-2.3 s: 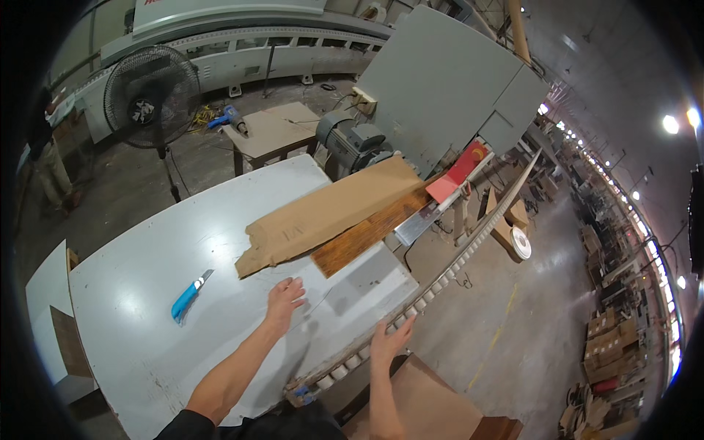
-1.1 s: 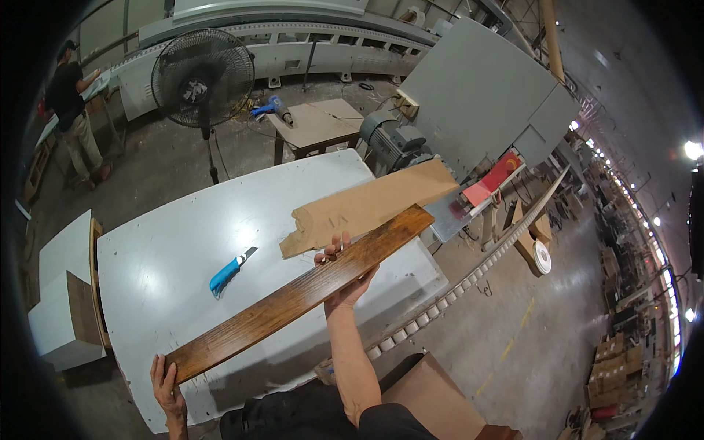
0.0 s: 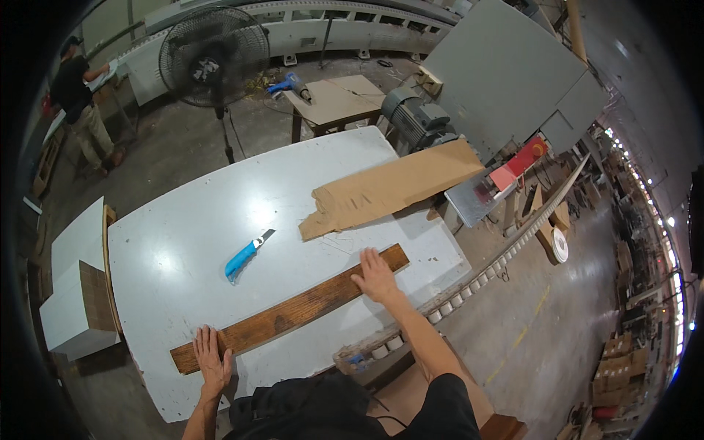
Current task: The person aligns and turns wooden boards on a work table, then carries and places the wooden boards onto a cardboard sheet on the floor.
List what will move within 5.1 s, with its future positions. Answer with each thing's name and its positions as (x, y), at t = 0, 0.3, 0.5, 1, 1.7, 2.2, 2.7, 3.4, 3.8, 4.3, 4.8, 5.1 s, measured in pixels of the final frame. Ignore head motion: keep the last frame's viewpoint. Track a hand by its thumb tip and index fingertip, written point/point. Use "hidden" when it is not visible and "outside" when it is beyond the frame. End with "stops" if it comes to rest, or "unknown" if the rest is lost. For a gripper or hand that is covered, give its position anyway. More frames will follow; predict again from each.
brown wood-grain board: (293, 312) (297, 294) stops
long roller support rail: (502, 261) (502, 261) (502, 261) (524, 245) (532, 240) (546, 256) (549, 257) (557, 247) (558, 255) (556, 256) (539, 267) (538, 268)
left hand: (228, 352)/(213, 329) (233, 356)/(210, 326) (231, 357)/(211, 328) (356, 371)/(355, 329) (362, 377)/(366, 346) (323, 407)/(346, 384) (410, 376)/(427, 348) (390, 386)/(408, 360) (377, 397)/(396, 372) (384, 392)/(404, 368) (394, 389)/(406, 362) (352, 366)/(360, 341)
right hand: (352, 277)/(361, 252) (370, 287)/(382, 262) (404, 300)/(430, 281) (434, 287)/(446, 287) (423, 291)/(446, 288) (416, 329)/(443, 329) (468, 301)/(479, 295) (455, 308)/(473, 300) (447, 319)/(469, 318) (452, 314)/(474, 312) (449, 315)/(478, 317) (425, 330)/(451, 316)

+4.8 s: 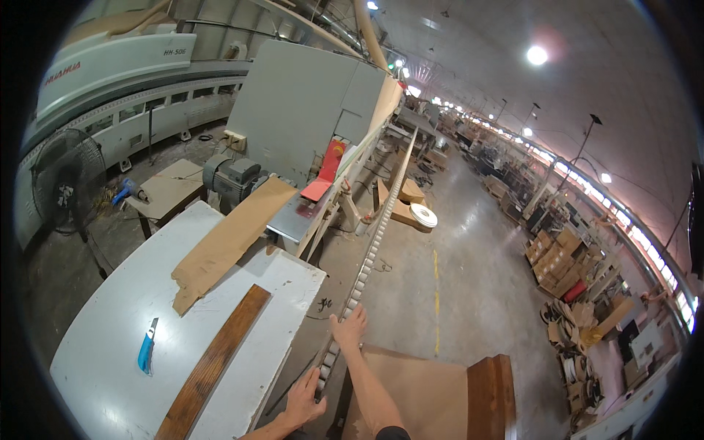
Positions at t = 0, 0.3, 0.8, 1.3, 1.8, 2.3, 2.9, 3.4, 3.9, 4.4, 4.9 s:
blue utility knife: (146, 346) (146, 346) (146, 346) (146, 346) (146, 346) (146, 346) (146, 346) (146, 346) (146, 346) (148, 346) (125, 335)
left hand: (327, 397)/(317, 369) (273, 392)/(264, 368) outside/(167, 419) (191, 437)/(171, 415) (182, 423)/(165, 403) (182, 421)/(163, 399) (182, 420)/(163, 398) (185, 417)/(165, 397) (186, 421)/(166, 400) (150, 371)/(138, 352) (125, 362)/(114, 343)
right hand: (335, 316)/(362, 305) (316, 337)/(329, 314) (312, 354)/(345, 340) (300, 345)/(331, 332) (268, 347)/(278, 320) (233, 326)/(251, 308) stops

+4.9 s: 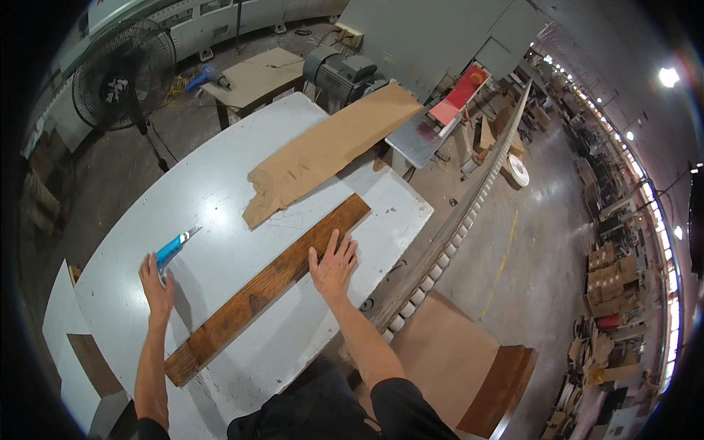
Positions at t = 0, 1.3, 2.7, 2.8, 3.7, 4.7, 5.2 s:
left hand: (166, 278)/(156, 256) (232, 344)/(211, 319) stops

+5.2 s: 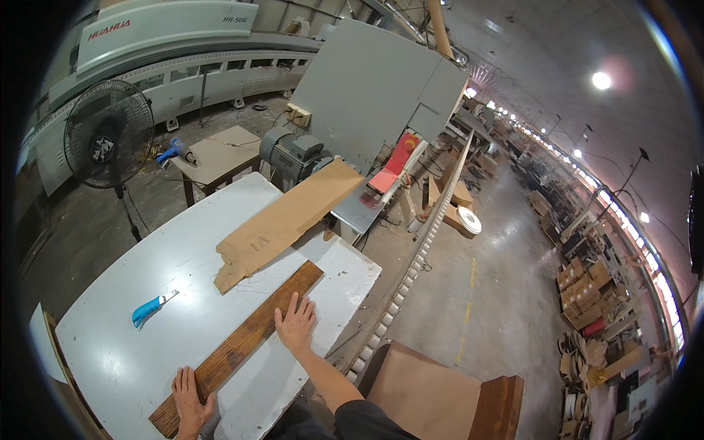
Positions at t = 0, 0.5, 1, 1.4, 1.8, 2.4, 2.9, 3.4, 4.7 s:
left hand: (212, 397)/(190, 372) (212, 398)/(190, 373) (211, 398)/(189, 373) (221, 392)/(198, 370) (219, 388)/(198, 367) (219, 384)/(198, 362) unknown

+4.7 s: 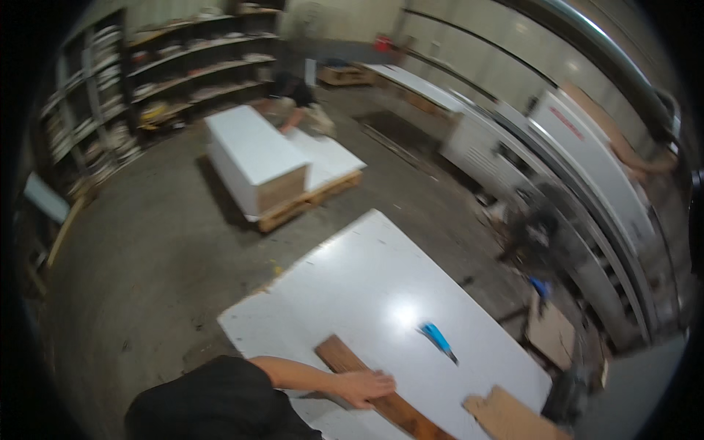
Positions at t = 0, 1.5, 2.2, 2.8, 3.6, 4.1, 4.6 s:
left hand: (374, 404)/(395, 388) (357, 389)/(381, 372) (360, 392)/(386, 376) unknown

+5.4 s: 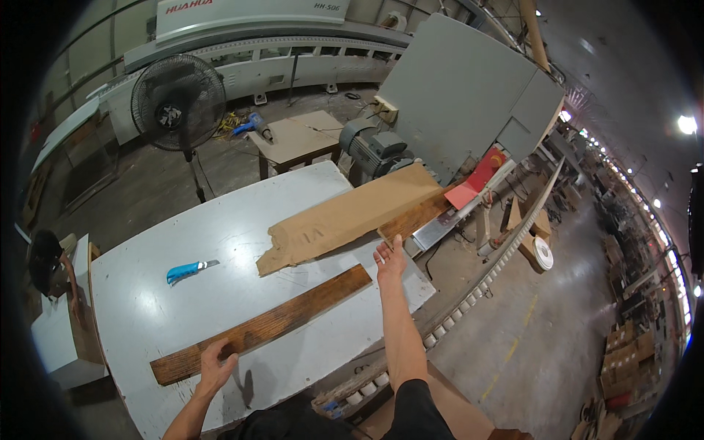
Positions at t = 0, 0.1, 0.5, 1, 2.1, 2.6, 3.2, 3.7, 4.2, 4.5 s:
brown wood-grain board: (267, 326) (267, 326) (267, 326) (267, 326) (258, 350) (257, 340) (254, 330) (261, 320) (250, 323) (249, 331)
brown wood-grain board: (424, 212) (420, 213) (396, 231) (315, 285) (226, 334) (250, 330) (261, 334) (277, 327) (265, 328) (251, 333)
left hand: (236, 358)/(226, 340) (241, 354)/(233, 339) (276, 305)/(272, 294) (239, 348)/(239, 342) (159, 376)/(145, 372) (156, 370)/(143, 365) (153, 375)/(144, 360) (146, 369)/(139, 359) (150, 360)/(148, 355) (144, 368)/(135, 352)
right hand: (398, 237)/(390, 242) (395, 236)/(389, 241) (350, 264)/(350, 265) (339, 280)/(335, 278) (349, 291)/(363, 276) (346, 283)/(363, 272) (345, 299)/(353, 272) (349, 286)/(349, 278) (350, 294)/(353, 276) (348, 299)/(357, 272)

